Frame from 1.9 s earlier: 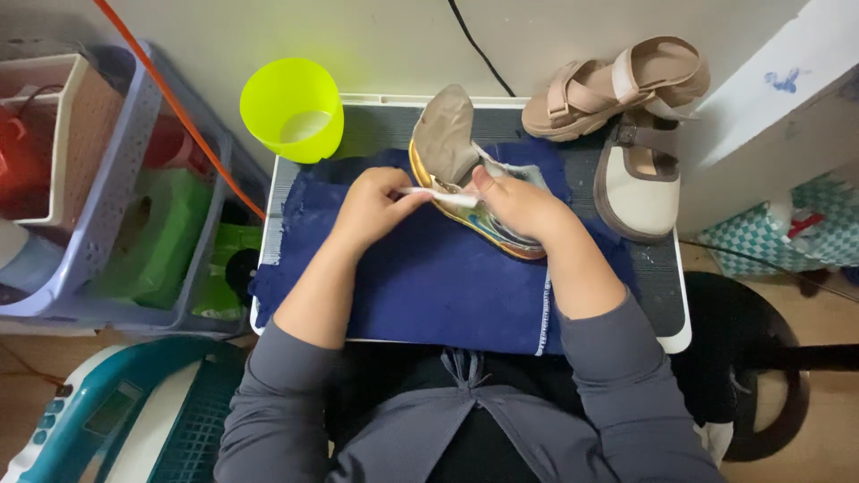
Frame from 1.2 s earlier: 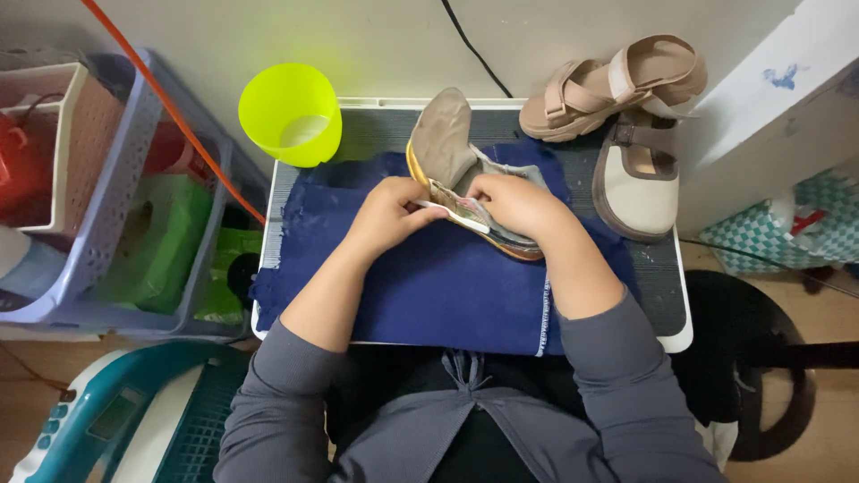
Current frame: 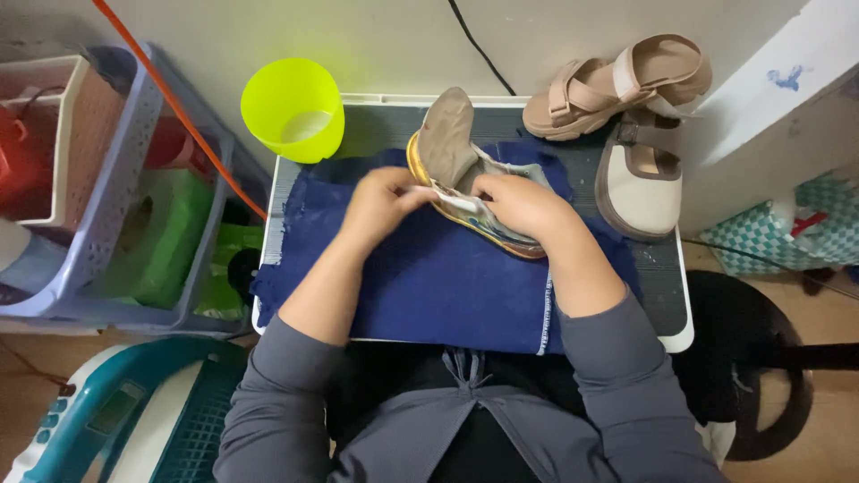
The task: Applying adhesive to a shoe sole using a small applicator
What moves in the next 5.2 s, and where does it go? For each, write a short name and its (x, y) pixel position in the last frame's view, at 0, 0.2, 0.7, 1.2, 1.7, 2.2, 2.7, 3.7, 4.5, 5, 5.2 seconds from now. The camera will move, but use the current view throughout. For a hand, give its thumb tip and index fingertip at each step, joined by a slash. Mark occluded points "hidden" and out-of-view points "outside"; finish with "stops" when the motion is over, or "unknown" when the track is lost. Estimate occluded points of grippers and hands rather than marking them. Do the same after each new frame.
white toothbrush: (436, 195) (440, 200) (444, 202) (414, 187) (405, 185) (406, 181) (412, 183) (441, 201) (446, 207) (430, 189) (443, 204)
left hand: (443, 196)/(425, 192) (444, 203)/(427, 195) (447, 205)/(430, 195) (415, 194)/(399, 191) (410, 191)/(394, 184) (412, 186)/(392, 178) (419, 188)/(399, 179) (450, 205)/(434, 194) (457, 214)/(437, 200) (433, 191)/(411, 184) (453, 213)/(431, 198)
right hand: (483, 203)/(475, 200) (482, 203)/(475, 199) (478, 203)/(475, 200) (477, 205)/(473, 201) (474, 202)/(462, 198) (471, 203)/(453, 195) (475, 201)/(453, 193) (474, 202)/(453, 192) (477, 202)/(457, 190) stops

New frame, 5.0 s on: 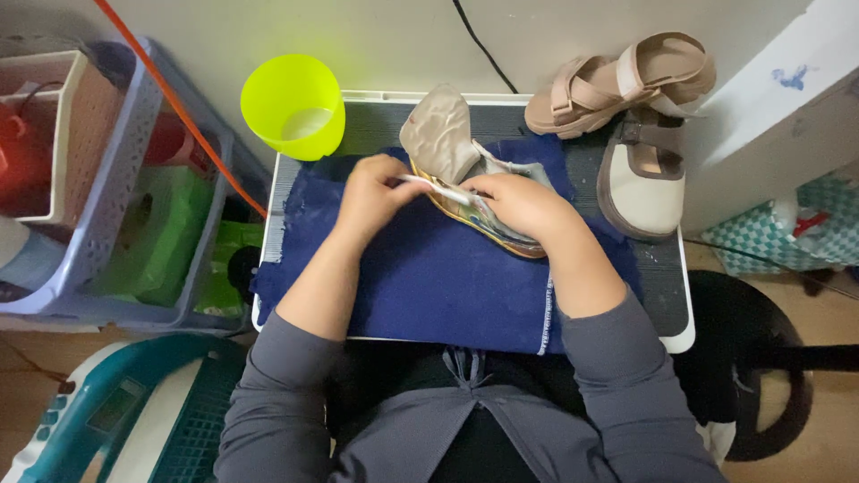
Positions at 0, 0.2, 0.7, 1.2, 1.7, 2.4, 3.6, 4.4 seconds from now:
white toothbrush: (431, 186) (444, 201) (445, 207) (448, 206) (426, 187) (441, 206) (422, 189) (423, 183)
left hand: (434, 189)/(412, 182) (454, 210)/(433, 196) (450, 213)/(431, 198) (453, 211)/(431, 196) (432, 190)/(408, 181) (446, 211)/(423, 196) (424, 192)/(399, 181) (427, 188)/(406, 181)
right hand: (478, 200)/(459, 189) (484, 198)/(462, 186) (479, 202)/(459, 189) (480, 199)/(459, 188) (480, 199)/(460, 188) (476, 198)/(459, 189) (479, 198)/(460, 188) (475, 182)/(465, 175)

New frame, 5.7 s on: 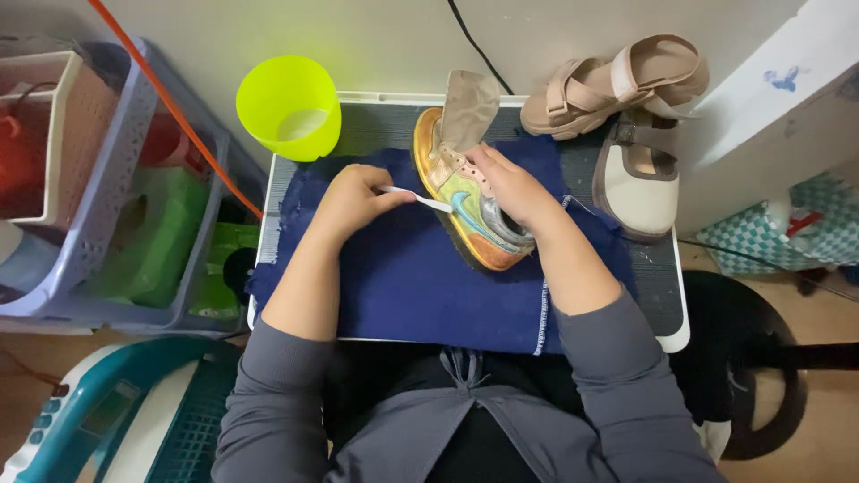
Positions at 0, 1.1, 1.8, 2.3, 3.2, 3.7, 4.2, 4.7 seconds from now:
white toothbrush: (412, 196) (449, 223) (441, 207) (436, 199) (419, 203) (430, 220) (414, 198) (417, 197)
left hand: (414, 200)/(392, 197) (450, 229)/(429, 231) (443, 208)/(423, 227) (436, 201)/(421, 221) (423, 203)/(404, 207) (439, 223)/(418, 218) (422, 200)/(400, 199) (424, 197)/(404, 199)

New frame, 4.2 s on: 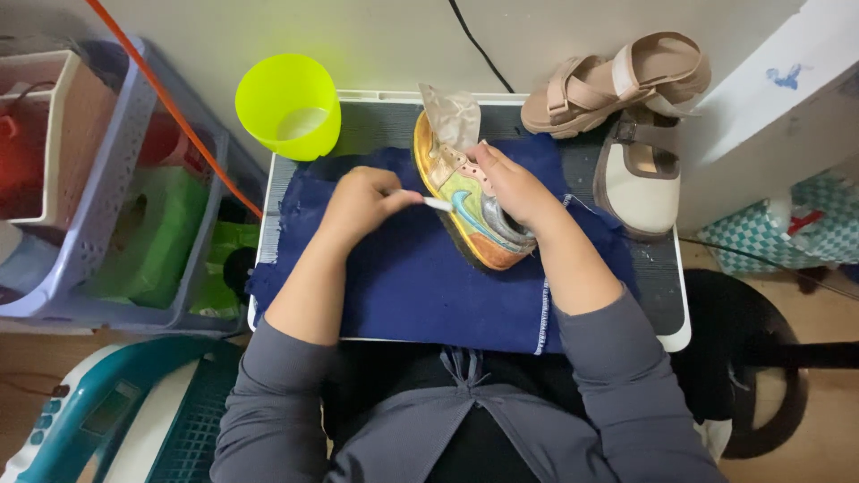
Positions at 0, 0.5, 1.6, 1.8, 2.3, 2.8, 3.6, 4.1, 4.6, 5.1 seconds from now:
white toothbrush: (415, 197) (418, 196) (292, 124) (304, 121) (287, 123) (409, 182) (429, 199) (440, 204) (432, 174) (432, 180)
left hand: (423, 199)/(401, 198) (425, 196)/(405, 197) (270, 112)/(272, 114) (277, 113)/(282, 117) (251, 131)/(260, 124) (404, 178)/(389, 169) (438, 207)/(416, 189) (447, 210)/(425, 198) (436, 177)/(411, 178) (435, 181)/(410, 184)

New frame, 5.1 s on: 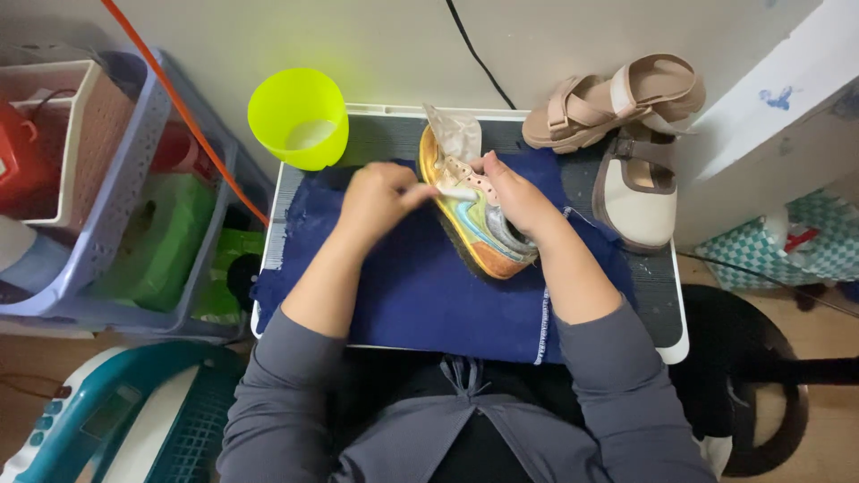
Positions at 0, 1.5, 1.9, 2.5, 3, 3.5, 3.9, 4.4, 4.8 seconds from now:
white toothbrush: (435, 190) (419, 209) (437, 228) (444, 225) (430, 208) (445, 211) (450, 216) (443, 194) (427, 186)
left hand: (438, 191)/(414, 193) (423, 212)/(402, 211) (439, 230)/(418, 220) (452, 232)/(427, 214) (432, 211)/(408, 199) (453, 218)/(426, 206) (458, 223)/(436, 208) (448, 198)/(420, 199) (429, 186)/(404, 189)

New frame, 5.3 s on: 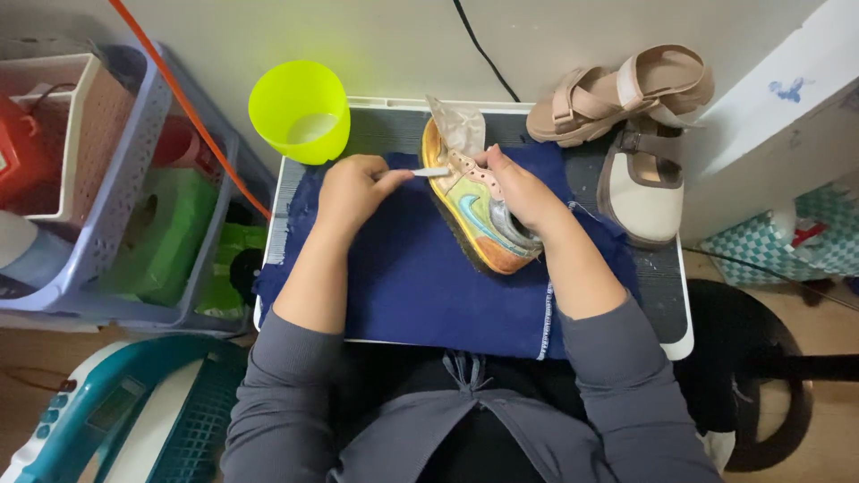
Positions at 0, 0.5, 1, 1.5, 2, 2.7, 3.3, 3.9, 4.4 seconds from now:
white toothbrush: (409, 173) (435, 223) (448, 236) (430, 210) (439, 211) (412, 189) (434, 203) (423, 181) (453, 203)
left hand: (411, 176)/(387, 183) (439, 225)/(420, 220) (449, 240)/(428, 229) (433, 213)/(408, 201) (443, 215)/(416, 200) (415, 192)/(390, 185) (435, 205)/(411, 200) (422, 183)/(397, 193) (455, 206)/(430, 211)

